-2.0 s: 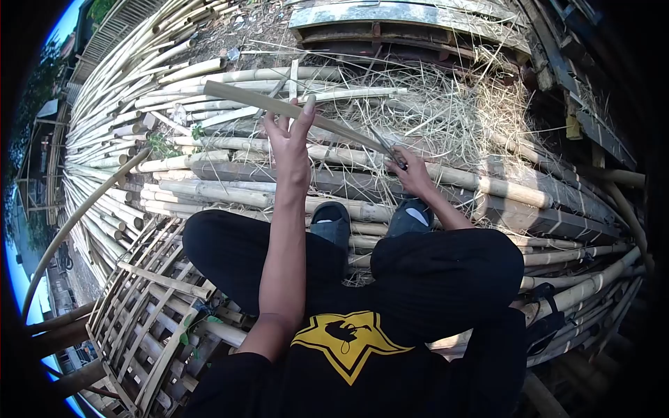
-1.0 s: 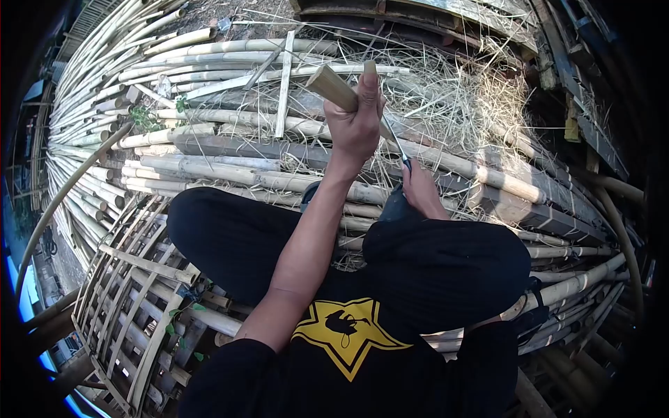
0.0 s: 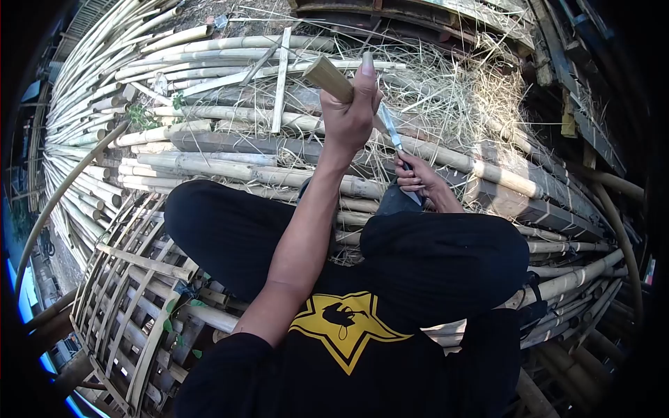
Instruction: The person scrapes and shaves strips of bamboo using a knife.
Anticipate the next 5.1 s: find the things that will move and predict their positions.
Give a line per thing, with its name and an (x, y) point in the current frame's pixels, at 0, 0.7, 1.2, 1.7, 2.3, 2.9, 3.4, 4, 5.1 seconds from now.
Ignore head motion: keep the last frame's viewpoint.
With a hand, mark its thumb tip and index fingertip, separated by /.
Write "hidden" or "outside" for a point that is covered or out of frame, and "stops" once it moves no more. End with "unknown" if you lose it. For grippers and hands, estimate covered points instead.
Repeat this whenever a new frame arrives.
long flat bamboo strip: (348, 96) (352, 98) (346, 96) (353, 101) (378, 100) (371, 97) (389, 109) (342, 89) (351, 93)
knife with black handle: (396, 144) (395, 145) (395, 141) (396, 148) (402, 146) (370, 156) (342, 166) (395, 137) (393, 139)
left hand: (370, 71)/(380, 104) (373, 73)/(390, 98) (365, 68)/(377, 96) (373, 76)/(390, 99) (403, 79)/(399, 118) (388, 69)/(398, 109) (410, 86)/(408, 125) (353, 59)/(378, 72) (365, 66)/(381, 92)
right hand: (402, 150)/(402, 164) (392, 154)/(397, 171) (398, 144)/(402, 149) (397, 149)/(408, 161) (404, 155)/(410, 157) (374, 157)/(375, 166) (356, 139)/(352, 146) (401, 139)/(409, 143) (397, 152)/(405, 150)

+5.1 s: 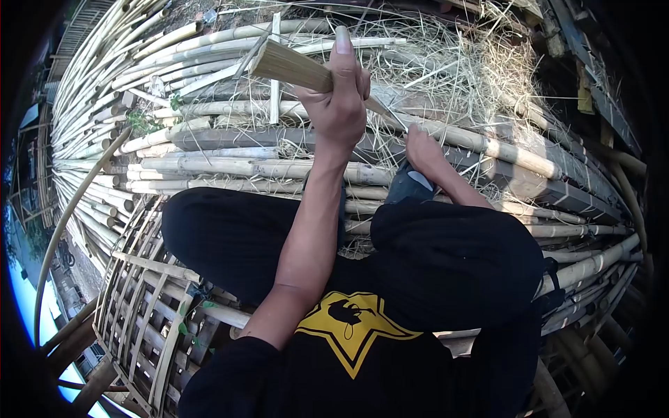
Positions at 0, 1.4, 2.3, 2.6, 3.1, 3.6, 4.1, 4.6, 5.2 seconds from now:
long flat bamboo strip: (329, 82) (229, 138) (306, 88) (329, 88) (326, 81) (332, 78) (315, 80) (320, 86) (317, 86)
knife with black handle: (398, 121) (423, 96) (468, 132) (464, 122) (419, 114) (411, 86) (398, 121) (387, 107) (394, 124)
left hand: (343, 47)/(367, 76) (116, 168)/(176, 200) (294, 76)/(330, 84) (329, 83)/(353, 87) (307, 73)/(349, 81) (328, 76)/(358, 88) (298, 73)/(335, 84) (313, 84)/(346, 94) (317, 87)/(348, 98)
right hand: (403, 134)/(412, 132) (429, 116)/(438, 117) (461, 147)/(460, 157) (456, 143)/(452, 154) (423, 135)/(428, 143) (421, 118)/(423, 123) (404, 137)/(404, 151) (396, 138)/(406, 136) (402, 137)/(410, 136)

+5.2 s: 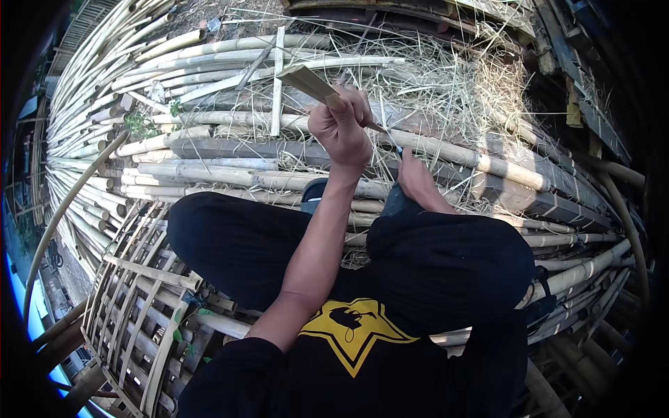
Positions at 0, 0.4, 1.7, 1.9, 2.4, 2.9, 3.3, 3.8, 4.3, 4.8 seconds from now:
long flat bamboo strip: (334, 101) (344, 101) (354, 104) (344, 98) (342, 96) (350, 107) (360, 111) (340, 105) (340, 105) (334, 104)
knife with black handle: (392, 140) (401, 126) (396, 133) (397, 140) (400, 150) (407, 118) (397, 138) (422, 128) (404, 125) (445, 96)
left hand: (337, 102)/(360, 113) (341, 101)/(365, 116) (354, 108)/(379, 115) (343, 95)/(371, 108) (339, 99)/(367, 111) (350, 108)/(373, 119) (360, 115)/(378, 124) (336, 105)/(365, 117) (332, 103)/(364, 116) (329, 97)/(361, 113)
right hand: (399, 152)/(407, 151) (404, 146)/(408, 154) (403, 161)/(410, 165) (400, 162)/(402, 170) (403, 161)/(413, 162) (410, 136)/(413, 145) (400, 151)/(408, 162) (413, 147)/(415, 150) (408, 143)/(406, 152) (440, 131)/(440, 126)

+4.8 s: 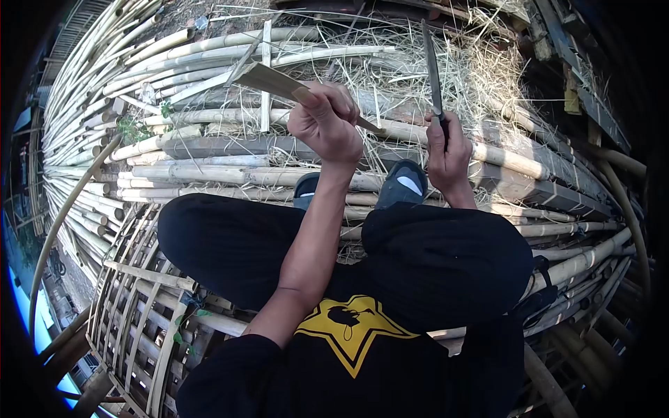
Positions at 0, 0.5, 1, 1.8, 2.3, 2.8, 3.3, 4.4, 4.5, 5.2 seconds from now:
long flat bamboo strip: (311, 98) (315, 100) (318, 102) (302, 103) (314, 107) (310, 108) (335, 110) (331, 80) (339, 76) (349, 75)
knife with black handle: (435, 84) (445, 82) (391, 151) (412, 95) (390, 138) (427, 72) (392, 128) (391, 126) (391, 127) (396, 137)
right hand: (431, 121)/(431, 116) (436, 121)/(434, 107) (393, 159)/(403, 164) (414, 122)/(414, 123) (396, 155)/(401, 166) (427, 108)/(425, 110) (397, 140)/(401, 153) (395, 146)/(403, 155) stops

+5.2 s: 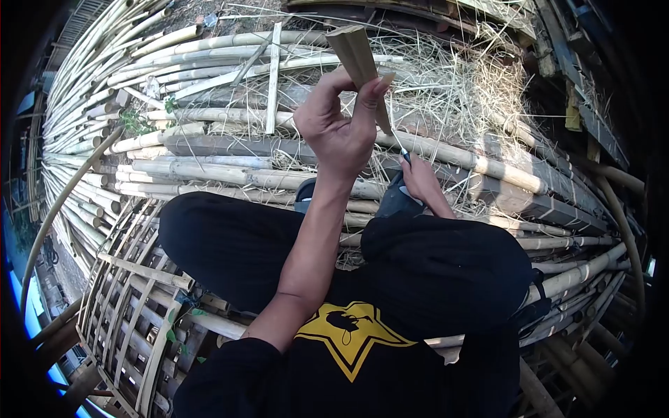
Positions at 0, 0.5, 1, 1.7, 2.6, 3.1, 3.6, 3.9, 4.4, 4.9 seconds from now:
long flat bamboo strip: (368, 84) (368, 81) (362, 80) (344, 84) (222, 102) (345, 6) (320, 21) (349, 23) (347, 30) (369, 40)
knife with black handle: (400, 146) (421, 101) (400, 141) (438, 138) (382, 120) (406, 57) (397, 83) (374, 71) (363, 91) (367, 121)
left hand: (376, 81)/(367, 75) (376, 80)/(368, 77) (372, 77)/(365, 78) (350, 72)/(344, 74) (56, 137)/(106, 80) (287, 48)/(321, 50) (336, 84)/(362, 86) (365, 99)/(378, 104) (379, 120)/(371, 123) (383, 159)/(367, 142)
right hand: (402, 157)/(409, 162) (423, 130)/(424, 130) (402, 160)/(403, 173) (433, 150)/(437, 150) (395, 144)/(394, 124) (388, 102)/(395, 115) (390, 111)/(385, 112) (393, 93)/(412, 96) (391, 102)/(405, 105) (392, 122)/(400, 122)

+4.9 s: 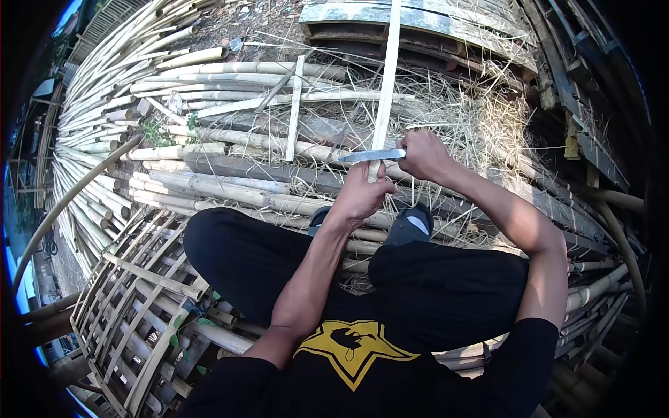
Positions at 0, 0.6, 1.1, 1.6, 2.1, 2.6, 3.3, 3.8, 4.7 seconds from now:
long flat bamboo strip: (388, 84) (422, 106) (394, 80) (403, 92) (420, 85) (391, 97) (400, 123) (404, 118) (385, 133)
knife with black handle: (382, 155) (460, 59) (388, 138) (429, 69) (448, 64) (411, 76) (415, 97) (511, 104) (419, 86)
left hand: (396, 189)/(382, 173) (409, 214)/(398, 200) (399, 162)/(386, 175) (411, 194)/(388, 189) (417, 184)/(396, 189) (374, 149)/(386, 173) (389, 159)/(393, 183) (388, 161)/(390, 186) (384, 154)/(390, 171)
right hand: (404, 157)/(411, 157) (471, 82)/(477, 86) (405, 150)/(414, 154) (439, 89)/(447, 89) (429, 71)/(429, 92) (404, 102)/(416, 120) (435, 107)/(437, 104) (502, 91)/(503, 109) (412, 102)/(423, 123)

